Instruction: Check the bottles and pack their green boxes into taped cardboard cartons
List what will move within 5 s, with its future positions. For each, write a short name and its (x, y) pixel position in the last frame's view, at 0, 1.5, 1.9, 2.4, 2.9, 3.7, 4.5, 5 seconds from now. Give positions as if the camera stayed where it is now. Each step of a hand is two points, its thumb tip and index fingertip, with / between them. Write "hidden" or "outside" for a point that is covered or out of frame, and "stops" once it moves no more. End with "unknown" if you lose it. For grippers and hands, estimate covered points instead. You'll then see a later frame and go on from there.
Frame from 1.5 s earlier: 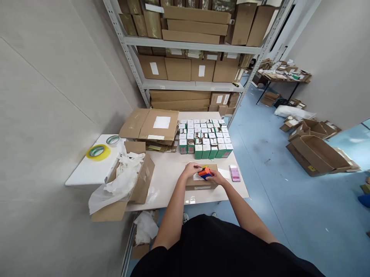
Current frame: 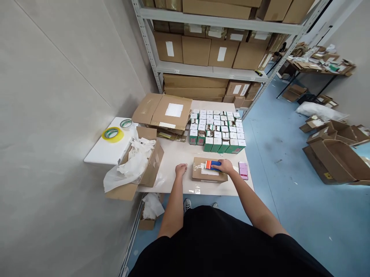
small brown cardboard carton: (209, 170) (212, 169) (212, 169) (209, 168) (194, 166) (204, 169) (216, 169) (217, 168)
blue and orange tape dispenser: (213, 165) (224, 168) (236, 169) (238, 170) (209, 163) (202, 162) (228, 166) (235, 168)
left hand: (187, 164)/(188, 165) (197, 163)/(197, 164) (197, 163)/(196, 163) (195, 163)/(195, 164) (182, 157)/(180, 156) (194, 157)/(193, 155) (206, 158)/(204, 156) (206, 158)/(204, 156)
right hand: (211, 165)/(218, 167) (222, 168)/(228, 165) (234, 168)/(241, 167) (238, 170)/(245, 171) (209, 162)/(217, 165) (200, 163)/(208, 159) (227, 166)/(235, 166) (236, 169)/(244, 170)

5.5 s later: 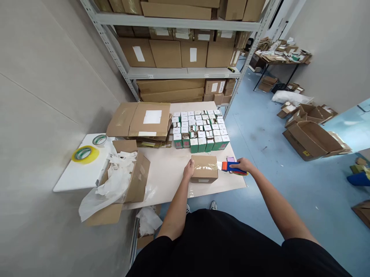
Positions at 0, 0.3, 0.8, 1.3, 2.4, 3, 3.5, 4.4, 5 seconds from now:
small brown cardboard carton: (204, 168) (196, 169) (183, 171) (194, 174) (197, 172) (197, 171) (197, 170) (172, 175) (193, 170)
blue and orange tape dispenser: (231, 167) (219, 169) (183, 166) (187, 170) (211, 168) (225, 166) (233, 168) (179, 168) (199, 164)
left hand: (192, 160)/(192, 159) (184, 160)/(186, 160) (174, 160)/(171, 157) (179, 166)/(177, 164) (182, 168)/(180, 166) (182, 168)/(180, 166) (181, 168)/(180, 166) (165, 165)/(160, 161) (186, 162)/(181, 159)
right hand: (228, 166)/(236, 168) (217, 168)/(226, 170) (182, 165)/(190, 166) (186, 171)/(193, 167) (212, 169)/(218, 167) (225, 167)/(231, 166) (233, 169)/(238, 169) (178, 168)/(186, 166) (197, 163)/(205, 160)

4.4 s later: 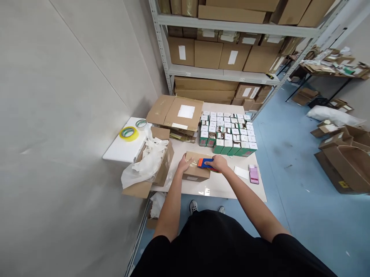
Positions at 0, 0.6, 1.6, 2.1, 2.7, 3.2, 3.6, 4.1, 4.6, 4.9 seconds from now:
small brown cardboard carton: (196, 168) (215, 169) (214, 167) (204, 165) (198, 165) (216, 168) (216, 167) (215, 167) (215, 168) (212, 166)
blue and orange tape dispenser: (206, 163) (225, 163) (247, 168) (227, 166) (210, 162) (240, 172) (244, 180) (242, 186) stops
left hand: (192, 157)/(187, 153) (211, 159)/(206, 155) (211, 158)/(206, 155) (196, 156)/(193, 155) (195, 154)/(195, 151) (227, 168)/(226, 160) (229, 168)/(226, 160) (225, 169)/(226, 161) (212, 164)/(208, 161) (208, 171)/(197, 154)
right hand: (205, 163)/(212, 163) (224, 162)/(232, 162) (248, 168)/(256, 171) (226, 164)/(232, 169) (209, 160)/(216, 163) (234, 169)/(234, 163) (245, 182)/(248, 182) (239, 184)/(241, 187) (227, 167)/(227, 165) (224, 173)/(228, 161)

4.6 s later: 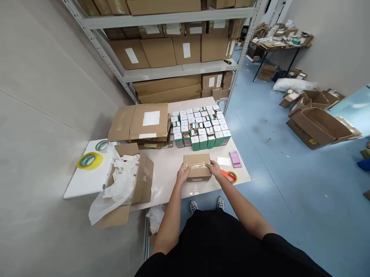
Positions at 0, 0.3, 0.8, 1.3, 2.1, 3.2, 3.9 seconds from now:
small brown cardboard carton: (197, 167) (192, 167) (185, 168) stops
white adhesive label: (224, 161) (224, 161) (224, 161) (224, 161) (223, 160) (240, 147) (226, 150)
left hand: (190, 165)/(187, 163) (186, 174)/(173, 161) (184, 179)/(177, 169) (209, 162)/(208, 156) (217, 161)/(216, 161) (230, 152)/(224, 152) (225, 153)/(220, 155)
right hand: (205, 164)/(206, 161) (202, 170)/(205, 158) (196, 172)/(194, 160) (219, 159)/(218, 150) (226, 166)/(223, 163) (248, 145)/(246, 146) (233, 142)/(231, 136)

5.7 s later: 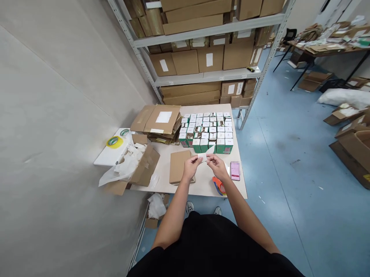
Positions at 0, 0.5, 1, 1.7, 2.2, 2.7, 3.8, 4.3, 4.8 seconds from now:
white adhesive label: (206, 154) (185, 160) (114, 184) (66, 255) (61, 257) (118, 190) (176, 161) (180, 165) (175, 165)
white label backing paper: hidden (191, 161) (149, 173) (121, 217) hidden hidden hidden hidden hidden
left hand: (202, 158)/(203, 157) (182, 161)/(186, 163) (105, 192)/(116, 191) (58, 263)/(71, 262) (56, 261)/(68, 261) (119, 195)/(120, 194) (173, 167)/(171, 169) (177, 171)/(177, 169) (173, 170)/(175, 164)
right hand: (207, 161)/(207, 162) (190, 162)/(192, 159) (151, 172)/(156, 172) (125, 217)/(125, 217) (120, 211)/(124, 209) (120, 190)/(123, 195) (180, 167)/(184, 163) (184, 172)/(186, 170) (186, 166)/(189, 165)

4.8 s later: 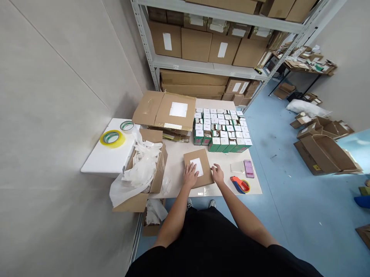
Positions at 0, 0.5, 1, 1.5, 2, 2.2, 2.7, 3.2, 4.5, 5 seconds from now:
small brown cardboard carton: (198, 168) (189, 170) (193, 162) (187, 169) outside outside outside outside outside outside
white adhesive label: (197, 166) (178, 171) hidden hidden hidden hidden hidden hidden hidden hidden
left hand: (198, 172)/(196, 164) (192, 182)/(182, 171) (202, 185)/(186, 170) (220, 211)/(188, 196) outside unknown
right hand: (213, 167)/(213, 165) (199, 175)/(202, 167) (214, 171)/(207, 157) (230, 181)/(215, 163) outside outside unknown

